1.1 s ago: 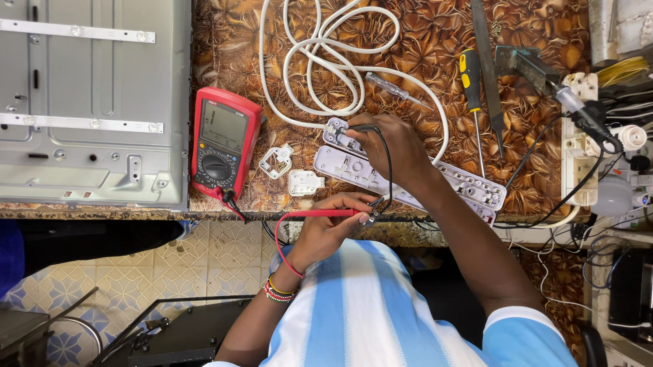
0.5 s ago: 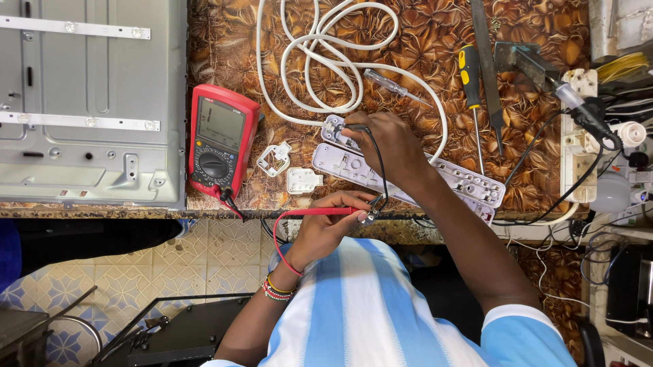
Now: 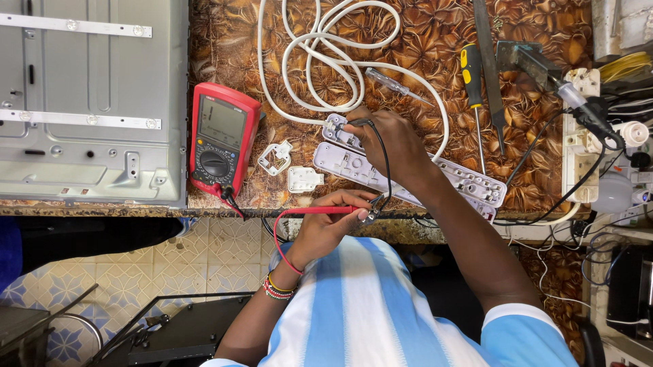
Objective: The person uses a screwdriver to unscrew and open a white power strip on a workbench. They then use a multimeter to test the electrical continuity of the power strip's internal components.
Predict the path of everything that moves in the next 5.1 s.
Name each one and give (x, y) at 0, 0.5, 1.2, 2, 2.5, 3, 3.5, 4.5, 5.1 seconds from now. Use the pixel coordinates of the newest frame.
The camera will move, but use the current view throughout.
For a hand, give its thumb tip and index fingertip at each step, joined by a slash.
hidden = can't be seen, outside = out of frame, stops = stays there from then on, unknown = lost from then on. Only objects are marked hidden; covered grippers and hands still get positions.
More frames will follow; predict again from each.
red multimeter probe: (331, 210) (331, 210) (333, 211) (333, 211) (334, 213) (333, 210) (326, 212) (319, 218) (322, 223)
black plug on white power cord: (374, 207) (375, 207) (376, 207) (376, 208) (377, 208) (377, 209) (366, 228) (360, 234) (365, 228)
left hand: (366, 212)/(368, 205) (365, 212)/(368, 205) (367, 211)/(369, 205) (366, 212)/(369, 206) (370, 216)/(372, 207) (368, 211)/(370, 203) (368, 217)/(373, 216) (353, 222)/(358, 219) (355, 222)/(365, 210)

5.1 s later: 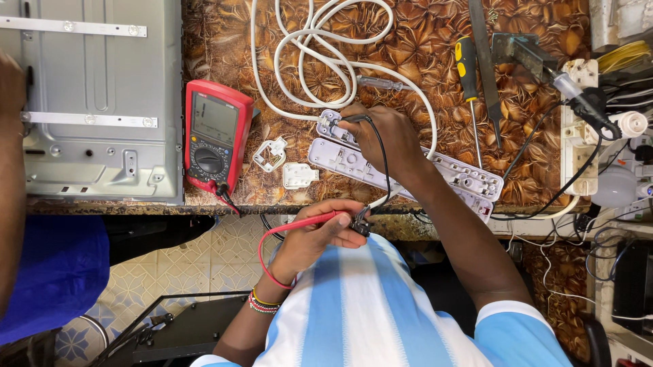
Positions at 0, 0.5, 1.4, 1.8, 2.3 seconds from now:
black plug on white power cord: (360, 224) (370, 213) (366, 195) (362, 192) (363, 188)
left hand: (349, 218)/(360, 206) (346, 211)/(357, 196) (348, 206)/(353, 197) stops

